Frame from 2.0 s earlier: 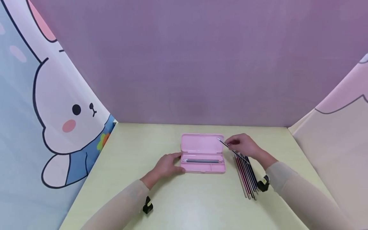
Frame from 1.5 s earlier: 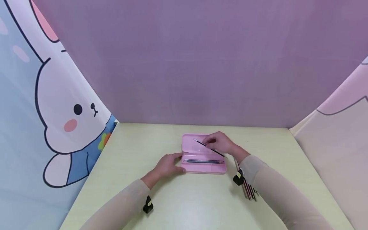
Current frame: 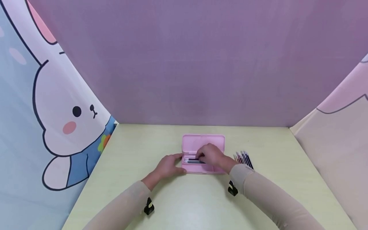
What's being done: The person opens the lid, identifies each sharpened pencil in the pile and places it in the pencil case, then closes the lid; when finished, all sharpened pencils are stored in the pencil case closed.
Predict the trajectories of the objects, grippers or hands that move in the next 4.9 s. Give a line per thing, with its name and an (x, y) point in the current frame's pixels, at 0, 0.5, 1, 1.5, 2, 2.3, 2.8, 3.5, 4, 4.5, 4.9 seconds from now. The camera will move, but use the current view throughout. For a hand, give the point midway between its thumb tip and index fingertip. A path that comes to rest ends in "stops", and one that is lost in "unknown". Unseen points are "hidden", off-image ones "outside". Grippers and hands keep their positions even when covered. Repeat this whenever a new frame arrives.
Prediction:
black sharpened pencil: hidden hidden hidden (254, 172) (254, 172) (254, 172) (257, 172) (258, 173) (248, 155) (219, 148) (207, 151)
right hand: (196, 160) (201, 154) (228, 148) (249, 156) (252, 162) (251, 163) (252, 164) (253, 165) (241, 149) (213, 145) (201, 148)

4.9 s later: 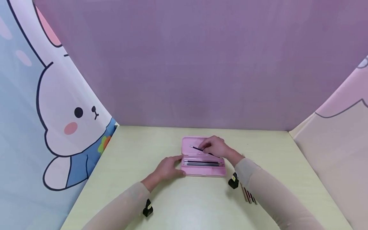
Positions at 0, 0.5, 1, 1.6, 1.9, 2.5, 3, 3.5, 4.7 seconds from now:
black sharpened pencil: (206, 153) (202, 159) (203, 161) stops
right hand: (201, 150) (197, 158) (196, 159) (196, 160) (200, 157) (233, 151) (249, 162) (247, 166) (248, 172)

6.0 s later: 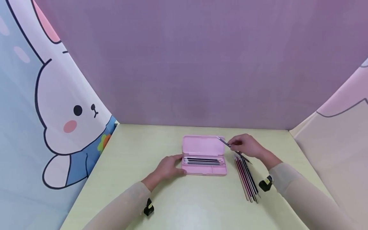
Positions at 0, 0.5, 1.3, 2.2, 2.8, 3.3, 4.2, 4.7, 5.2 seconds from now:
blue striped sharpened pencil: (235, 150) (210, 151) (203, 160) stops
black sharpened pencil: hidden hidden hidden hidden (251, 177) (251, 177) (251, 177) (257, 177) (255, 169)
right hand: (229, 147) (206, 149) (197, 160) (206, 158) (236, 155) (247, 162) (246, 167) (248, 168) (247, 159)

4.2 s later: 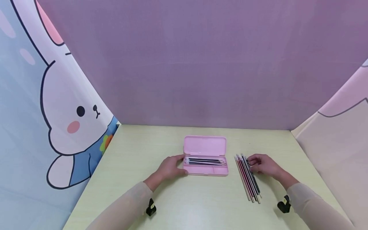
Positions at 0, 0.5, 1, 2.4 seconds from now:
black sharpened pencil: (252, 176) (259, 175) (257, 167) (209, 151)
right hand: (247, 166) (250, 166) (249, 158) (200, 149)

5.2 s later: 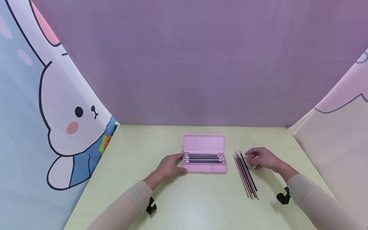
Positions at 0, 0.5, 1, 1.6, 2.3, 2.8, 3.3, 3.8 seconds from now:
pink pencil case: (204, 155) (204, 155) (204, 155) (204, 155) (204, 157) (204, 166) stops
right hand: (246, 158) (246, 161) (234, 151) (224, 150) (226, 147) (224, 160) (221, 166) (221, 166)

